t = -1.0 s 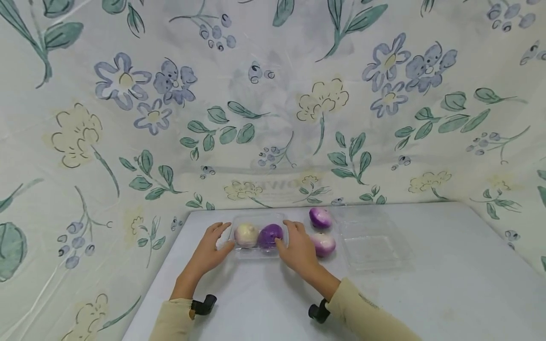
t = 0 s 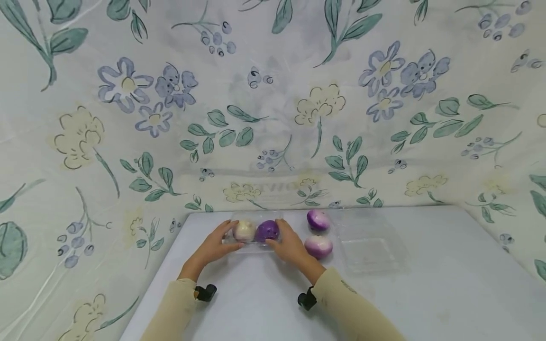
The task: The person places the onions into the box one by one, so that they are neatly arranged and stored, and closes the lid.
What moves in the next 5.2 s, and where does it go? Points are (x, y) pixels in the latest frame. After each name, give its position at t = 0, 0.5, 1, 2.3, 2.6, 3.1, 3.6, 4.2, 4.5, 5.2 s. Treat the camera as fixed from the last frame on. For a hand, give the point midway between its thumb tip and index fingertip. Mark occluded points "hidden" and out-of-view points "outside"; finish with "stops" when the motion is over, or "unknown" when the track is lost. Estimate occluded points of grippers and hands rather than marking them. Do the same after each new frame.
left hand: (228, 231) (224, 221) (215, 228) (211, 228) (213, 230) (210, 228) (213, 228) (221, 225) (228, 225) (235, 228)
right hand: (258, 228) (259, 222) (301, 219) (361, 223) (361, 228) (359, 233) (361, 236) stops

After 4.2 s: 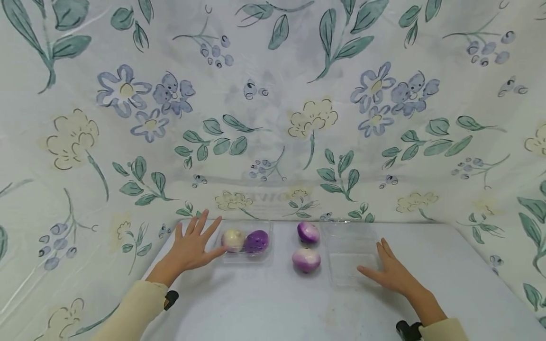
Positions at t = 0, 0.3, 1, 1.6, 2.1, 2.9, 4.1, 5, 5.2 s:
left hand: (211, 232) (217, 233) (225, 236) (236, 235) (255, 236) (302, 247) (306, 255) (306, 260) (304, 261)

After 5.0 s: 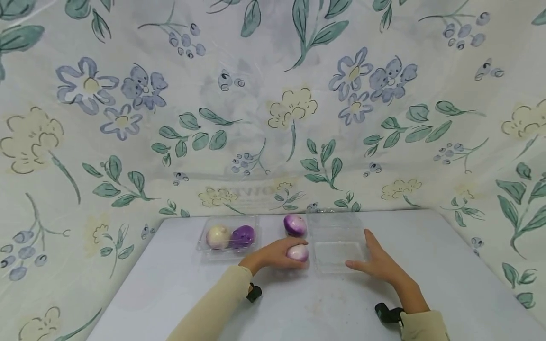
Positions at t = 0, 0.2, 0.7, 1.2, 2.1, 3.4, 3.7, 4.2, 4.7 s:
pale white and pink onion: (296, 253) (295, 255) (292, 251) (292, 244) (296, 241) (327, 237) (336, 240) (339, 241) (344, 243)
left hand: (292, 253) (290, 255) (287, 252) (288, 247) (292, 241) (322, 238) (331, 241) (332, 240) (335, 242)

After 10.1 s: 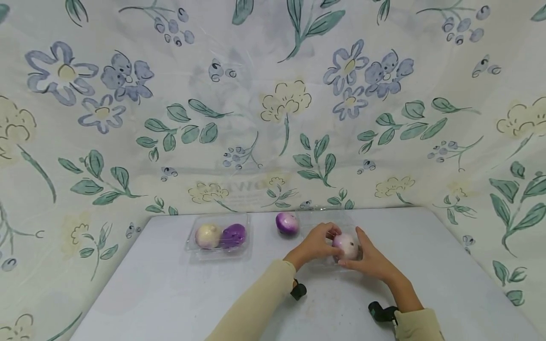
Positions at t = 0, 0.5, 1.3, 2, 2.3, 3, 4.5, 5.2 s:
left hand: (327, 241) (327, 232) (314, 221) (298, 209) (295, 208) (286, 208) (282, 220) (282, 221)

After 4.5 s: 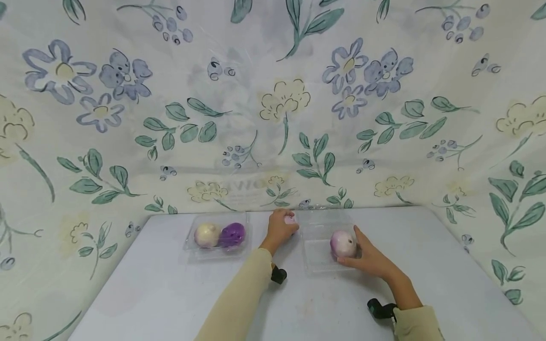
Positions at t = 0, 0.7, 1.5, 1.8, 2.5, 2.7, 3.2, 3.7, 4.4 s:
purple onion with a light pink top: (287, 222) (286, 222) (287, 224) (286, 225) (284, 228) (281, 228) (279, 222) (285, 215) (300, 217)
left hand: (282, 221) (282, 221) (281, 225) (281, 226) (278, 229) (275, 229) (274, 222) (281, 215) (294, 215)

